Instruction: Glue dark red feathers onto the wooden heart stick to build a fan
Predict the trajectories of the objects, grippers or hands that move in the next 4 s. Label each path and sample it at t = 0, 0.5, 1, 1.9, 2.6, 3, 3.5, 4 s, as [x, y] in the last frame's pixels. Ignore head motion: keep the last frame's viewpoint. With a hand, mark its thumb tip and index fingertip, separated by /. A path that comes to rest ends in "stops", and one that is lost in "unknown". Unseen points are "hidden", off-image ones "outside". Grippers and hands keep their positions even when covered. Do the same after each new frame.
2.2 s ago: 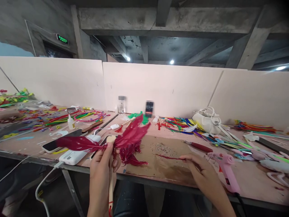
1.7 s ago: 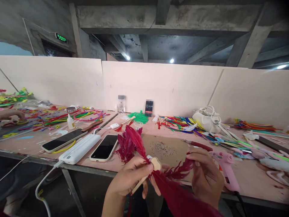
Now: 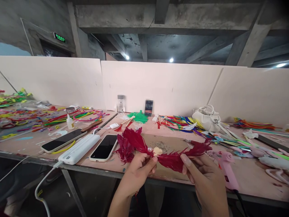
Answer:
wooden heart stick with dark red feathers: [157, 153] [156, 154] [151, 149] [153, 152] [154, 151] [152, 148] [150, 145] [105, 138]
dark red feather: [194, 151] [188, 151] [176, 147] [183, 150] [184, 150] [194, 146] [202, 149] [181, 150]
left hand: [159, 156]/[154, 168] [160, 154]/[151, 170] [154, 150]/[148, 164] [156, 153]/[149, 168] [157, 154]/[152, 169] [156, 153]/[151, 164] [151, 147]/[141, 142] [114, 141]/[102, 137]
right hand: [182, 156]/[184, 161] [179, 154]/[181, 158] [201, 149]/[199, 147] [180, 148]/[178, 147] [181, 148]/[180, 148] [189, 147]/[188, 147] [197, 150]/[199, 146] [175, 160]/[167, 148]

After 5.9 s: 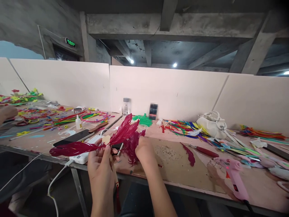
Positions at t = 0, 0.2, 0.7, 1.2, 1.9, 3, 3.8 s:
wooden heart stick with dark red feathers: [107, 141] [109, 142] [164, 145] [166, 150] [168, 152] [170, 150] [175, 148]
dark red feather: hidden [141, 140] [192, 140] [177, 142] [184, 147] [204, 150] [200, 150]
left hand: [114, 144]/[105, 141] [116, 144]/[110, 144] [162, 147]/[160, 147] [171, 153]/[169, 151] [157, 142]/[154, 147] [165, 157]/[166, 158] [175, 156]/[172, 161]

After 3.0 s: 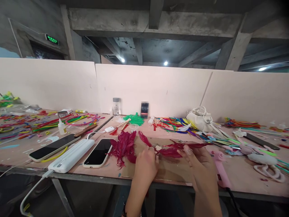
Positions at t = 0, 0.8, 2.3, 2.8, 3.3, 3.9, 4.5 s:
wooden heart stick with dark red feathers: [158, 149] [159, 148] [157, 152] [157, 151] [154, 153] [151, 156] [151, 156]
dark red feather: [190, 146] [185, 147] [185, 151] [182, 150] [197, 150] [163, 176] [171, 181]
left hand: [155, 156]/[156, 157] [162, 155]/[159, 160] [159, 152]/[156, 161] [159, 151]/[155, 161] [157, 152]/[146, 138] [147, 147]/[143, 138] [154, 150]/[152, 146]
right hand: [185, 146]/[187, 144] [177, 147]/[183, 150] [194, 147]/[194, 144] [185, 149]/[185, 147] [194, 150]/[195, 147] [166, 175]/[156, 172] [164, 169]/[155, 168]

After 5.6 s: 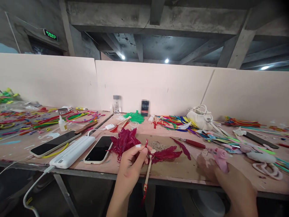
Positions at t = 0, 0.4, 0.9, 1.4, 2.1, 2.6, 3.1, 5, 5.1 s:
dark red feather: [146, 145] [153, 149] [155, 155] [155, 155] [156, 156] [157, 156] [157, 157] [159, 179] [169, 173]
pink hot glue gun: [220, 162] [220, 162] [202, 170] [202, 171] [204, 171] [205, 170] [207, 171] [217, 162] [217, 162]
left hand: [149, 148]/[152, 150] [156, 152]/[158, 164] [156, 159]/[163, 167] [157, 159]/[164, 167] [158, 159]/[162, 172] [158, 160]/[162, 174] [157, 161]/[161, 175] [154, 163]/[164, 150] [157, 169]/[167, 148]

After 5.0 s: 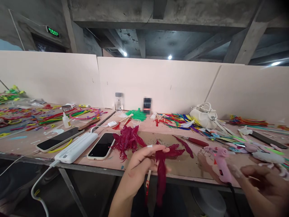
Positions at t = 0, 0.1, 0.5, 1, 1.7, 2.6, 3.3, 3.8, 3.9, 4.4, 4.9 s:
wooden heart stick with dark red feathers: [156, 151] [156, 151] [156, 151] [155, 149] [158, 142] [159, 144] [158, 145] [158, 146] [155, 144] [157, 142] [158, 143]
dark red feather: [161, 176] [172, 171] [191, 161] [196, 147] [187, 143] [185, 144] [185, 145] [184, 144] [182, 142] [183, 137] [183, 136]
left hand: [156, 160]/[166, 148] [160, 166]/[169, 146] [164, 155]/[166, 143] [152, 154]/[152, 156] [159, 152]/[156, 151] [161, 149]/[159, 153] [157, 147]/[156, 151] [158, 148]/[156, 152] [156, 145]/[154, 149] [159, 144]/[157, 148] [159, 144]/[155, 145]

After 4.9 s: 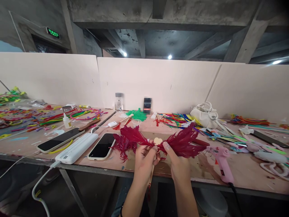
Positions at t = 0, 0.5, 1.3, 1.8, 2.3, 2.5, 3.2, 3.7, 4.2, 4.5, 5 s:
right hand: [164, 142]/[166, 142] [164, 141]/[166, 147] [165, 142]/[166, 145] [162, 144]/[162, 147] [161, 143]/[164, 146] [162, 143]/[163, 148] [161, 144]/[162, 149] [161, 144]/[162, 148] [163, 143]/[163, 145] [162, 144]/[162, 147] [162, 143]/[163, 143]

